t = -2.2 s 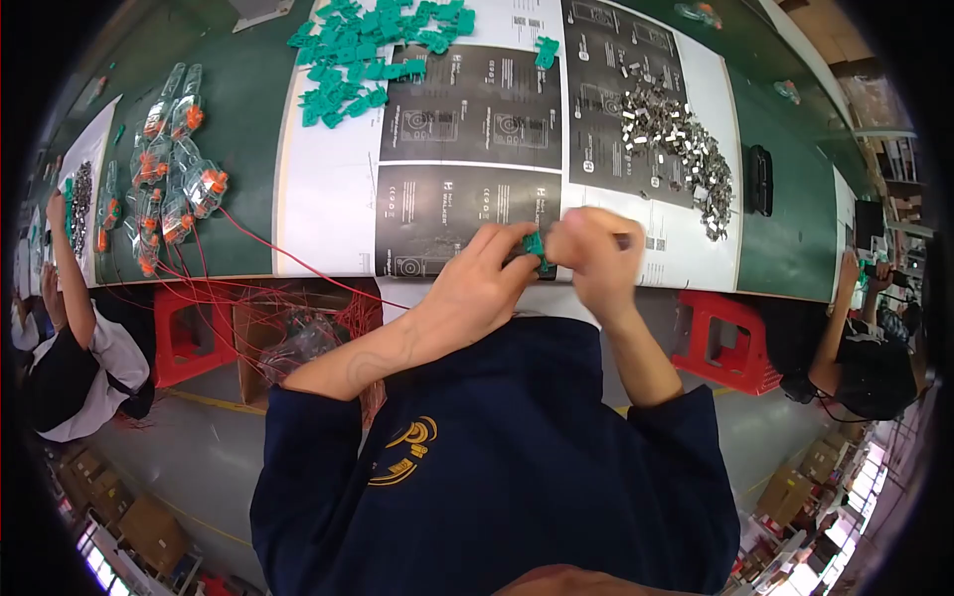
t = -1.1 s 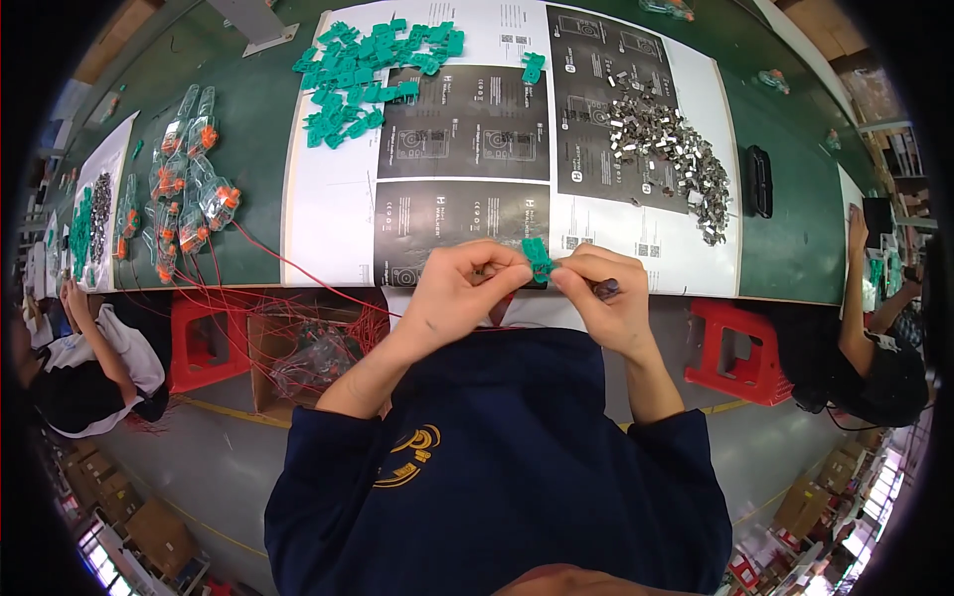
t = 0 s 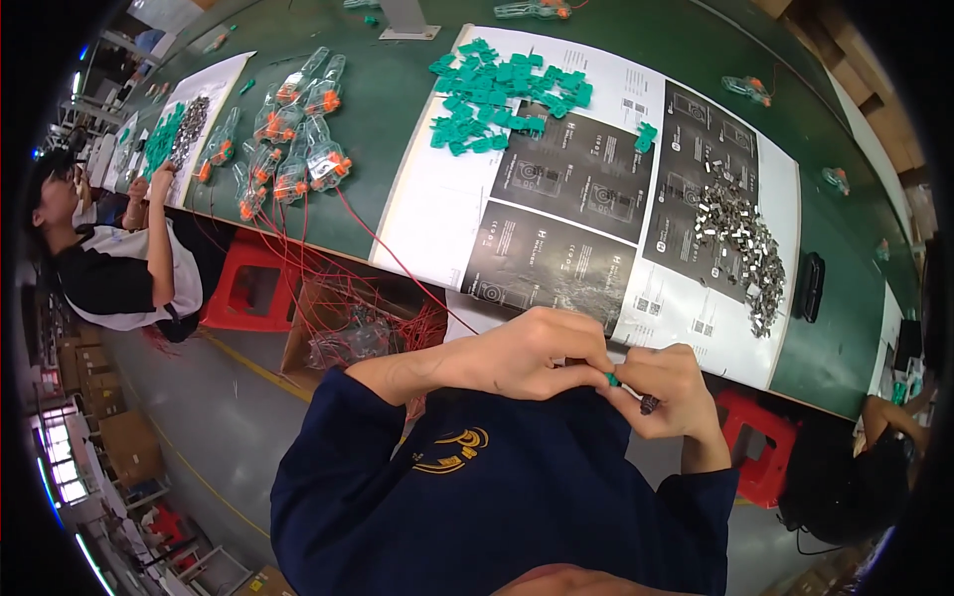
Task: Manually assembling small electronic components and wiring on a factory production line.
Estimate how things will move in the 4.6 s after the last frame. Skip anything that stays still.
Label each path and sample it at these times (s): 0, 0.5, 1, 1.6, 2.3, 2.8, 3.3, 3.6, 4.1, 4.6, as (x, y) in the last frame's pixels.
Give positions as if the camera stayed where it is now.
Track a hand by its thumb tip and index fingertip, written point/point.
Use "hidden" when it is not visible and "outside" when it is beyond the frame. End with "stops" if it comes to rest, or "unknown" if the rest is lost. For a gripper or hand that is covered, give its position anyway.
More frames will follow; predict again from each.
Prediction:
small screwdriver with dark handle: (648, 404) (857, 314) (861, 297) (840, 257) (758, 157) (712, 332) (575, 331) (535, 342) (661, 304) (634, 300)
green plastic housing: (613, 380) (893, 272) hidden hidden hidden hidden hidden hidden hidden hidden
clear and orange assembly with red wire: (324, 156) (324, 155) outside outside outside outside outside outside outside hidden
left hand: (593, 385)/(606, 370) (313, 190)/(343, 144) (507, 23)/(496, 1) (529, 20)/(516, 13) (364, 145)/(387, 133) (564, 378)/(557, 359) (559, 321)/(563, 301) (595, 265)/(600, 245) (597, 283)/(598, 275) (568, 268)/(571, 263)
right hand: (609, 388)/(610, 379) (897, 280)/(888, 266) (889, 277)/(883, 272) (774, 96)/(763, 114) (773, 70)/(769, 75) (713, 270)/(687, 291) (550, 318)/(536, 331) (510, 335)/(501, 342) (610, 286)/(604, 278) (591, 273)/(593, 269)

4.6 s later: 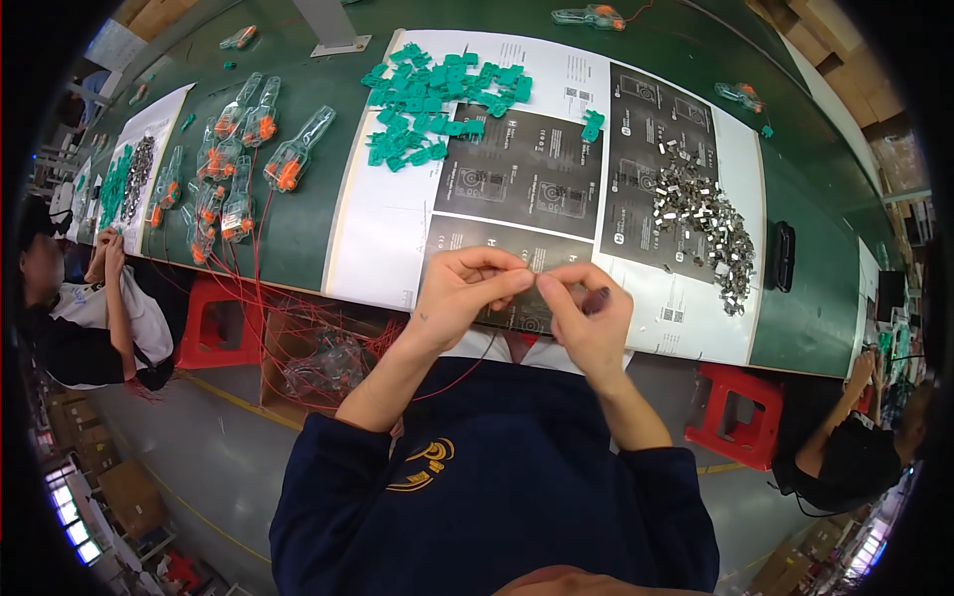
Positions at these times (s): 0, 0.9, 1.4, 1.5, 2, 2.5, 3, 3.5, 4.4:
small screwdriver with dark handle: (595, 301) (572, 215) (601, 316) (663, 307) (678, 295) (635, 353) (627, 356) (615, 366) (598, 321)
small metal contact clip: hidden hidden hidden hidden (662, 269) (595, 319) (586, 320) (575, 331) (573, 292)
left hand: (522, 276)/(525, 270) (524, 308)/(534, 303) (541, 329)/(547, 320) (551, 330)/(557, 322) (569, 323)/(570, 314) (573, 331)/(573, 325) (571, 328)/(573, 323) (558, 329)/(566, 316) (563, 307)/(562, 296)
right hand: (547, 279)/(549, 274) (541, 212)/(534, 178) (577, 309)/(579, 285) (630, 292)/(637, 275) (667, 275)/(671, 269) (600, 327)/(608, 323) (591, 326)/(599, 322) (586, 333)/(591, 324) (585, 304)/(588, 294)

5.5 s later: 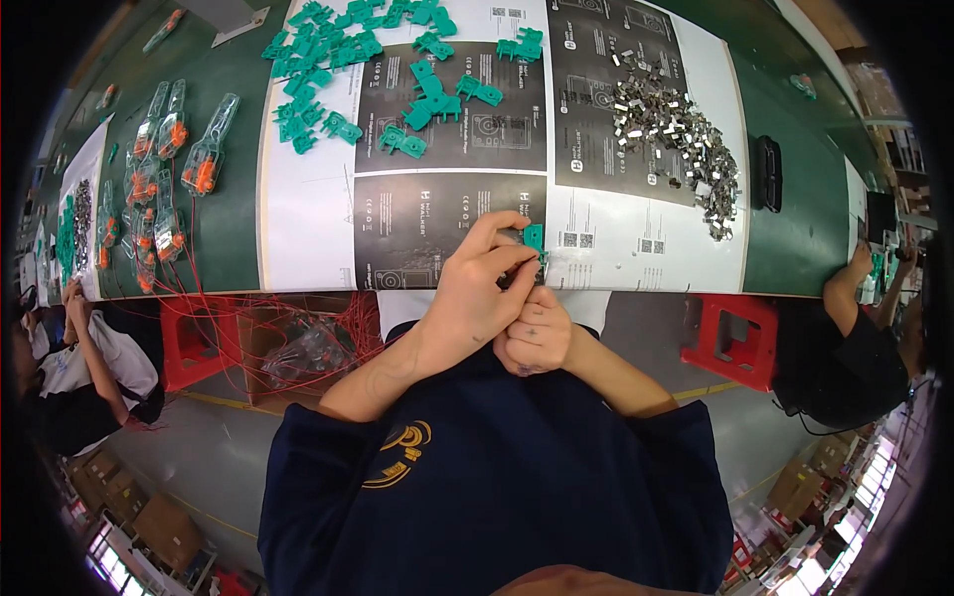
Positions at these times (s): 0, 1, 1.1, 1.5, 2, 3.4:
small screwdriver with dark handle: hidden hidden hidden (685, 195) (696, 199) (574, 266)
green plastic housing: (534, 240) (533, 237) (532, 232) (524, 216) (525, 216) (532, 217)
small metal contact clip: hidden hidden hidden hidden (670, 179) (549, 227)
left hand: (531, 268)/(533, 256) (532, 266)/(536, 255) (526, 265)/(530, 255) (526, 245)/(524, 234) (527, 244)/(526, 233) (527, 245)/(528, 227)
right hand: (495, 328)/(522, 349) (613, 247)/(586, 276) (571, 240)/(563, 272) (670, 179)/(670, 168) (676, 187)/(675, 173) (555, 238)/(558, 229)

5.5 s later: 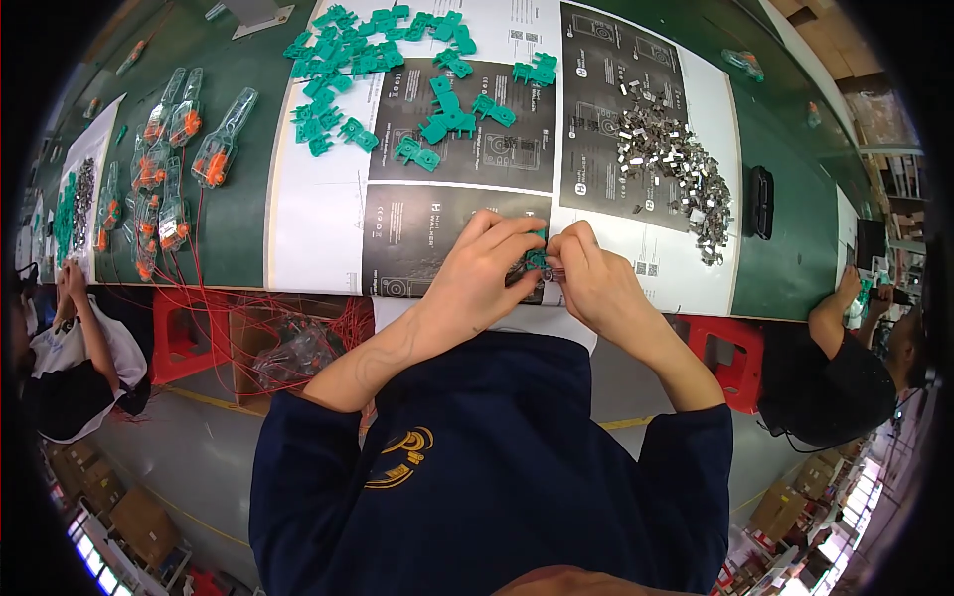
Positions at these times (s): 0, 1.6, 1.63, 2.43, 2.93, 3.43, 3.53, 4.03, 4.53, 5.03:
small screwdriver with dark handle: (553, 271) (550, 284) (549, 283) (577, 277) (580, 282) (593, 280) (596, 275) (570, 327) (692, 227) (789, 154)
clear and orange assembly with red wire: (221, 143) (221, 143) (221, 143) (221, 143) (221, 143) (221, 143) (221, 143) (221, 143) (221, 143) outside
green plastic housing: (537, 253) (530, 258) (529, 257) (535, 262) (538, 260) (536, 270) (544, 274) (528, 332) (697, 187) (812, 129)
left hand: (529, 277)/(541, 244) (507, 298)/(519, 275) (508, 298)/(519, 274) (524, 290)/(527, 267) (523, 279)/(521, 266) (519, 277)/(526, 260) (520, 277)/(526, 245) (513, 328)/(524, 299) (310, 159)/(287, 121) outside
right hand: (558, 264)/(560, 252) (614, 316)/(599, 324) (613, 312)/(598, 322) (544, 273)/(540, 275) (550, 264)/(547, 264) (553, 265)/(548, 291) (552, 259)/(549, 294) (528, 329)/(529, 305) (679, 182)/(686, 185) (811, 127)/(803, 126)

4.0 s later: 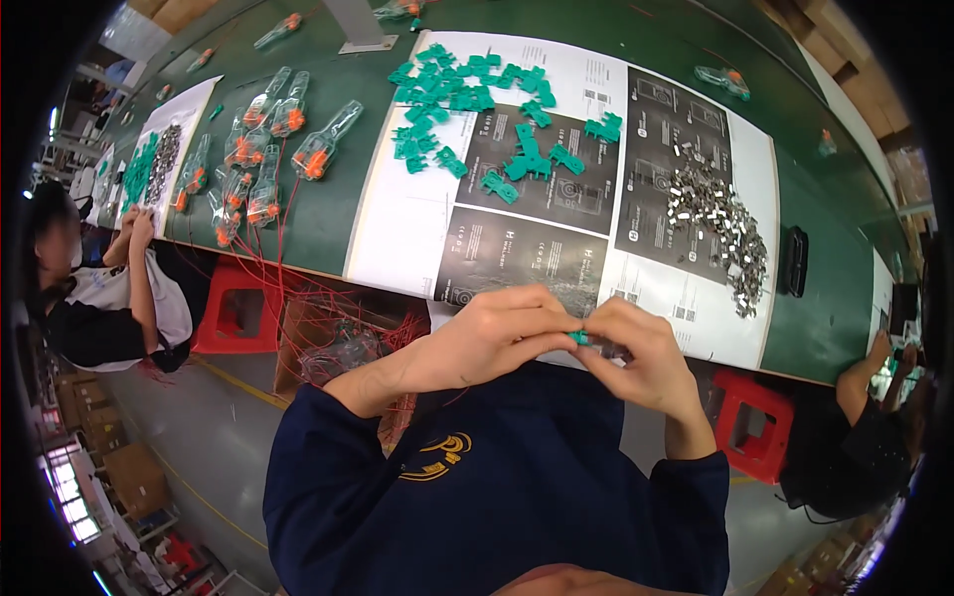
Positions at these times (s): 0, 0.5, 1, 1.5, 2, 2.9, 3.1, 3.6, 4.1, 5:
small screwdriver with dark handle: (613, 352) (727, 278) (830, 219) (807, 173) (757, 99) (737, 322) (652, 286) (490, 328) (643, 295) (599, 194)
clear and orange assembly with red wire: (324, 145) (324, 145) (416, 30) outside outside outside outside outside hidden hidden
green plastic housing: (578, 338) (722, 229) (848, 192) (772, 95) stops
clear and orange assembly with red wire: (723, 80) (723, 80) (723, 80) (713, 59) (644, 59) (326, 176) stops
left hand: (564, 346)/(577, 320) (404, 176)/(388, 138) (436, 9)/(435, 31) (690, 70)/(671, 43) (570, 93)/(607, 46) (515, 394)/(497, 383) (440, 369)/(429, 364) (557, 252)/(565, 236) (553, 318)/(563, 316) (534, 327)/(551, 306)
right hand: (576, 350)/(580, 327) (718, 237)/(724, 239) (851, 191)/(844, 190) (764, 92)/(758, 104) (758, 31)/(752, 34) (797, 240)/(774, 247) (634, 284)/(622, 286) (460, 328)/(456, 317) (596, 287)/(587, 285) (579, 189)/(583, 170)

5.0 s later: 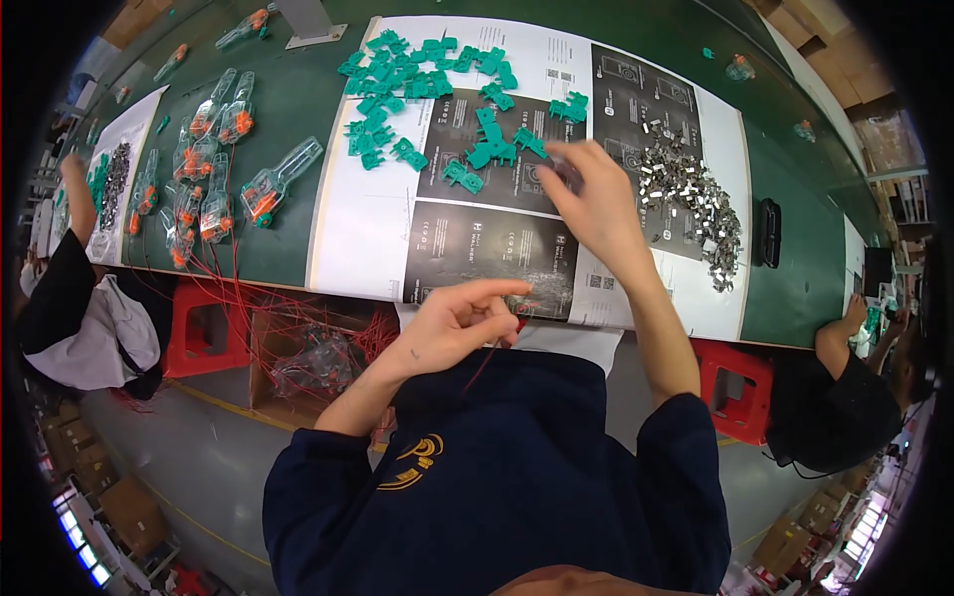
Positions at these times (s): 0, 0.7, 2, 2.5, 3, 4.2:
small screwdriver with dark handle: (568, 176) hidden (669, 267) (618, 331) (609, 333) (592, 304)
small metal contact clip: hidden hidden (657, 247) (581, 295) (576, 298) (572, 277)
left hand: (510, 320)/(526, 297) (549, 332)/(552, 317) (550, 311)/(546, 301) (558, 309)/(552, 298) (559, 311)/(550, 300) (557, 278)/(564, 267)
right hand: (547, 173)/(551, 152) (674, 220)/(678, 192) (661, 262)/(667, 246) (584, 306)/(592, 297) (580, 307)/(586, 298) (578, 293)/(581, 285)

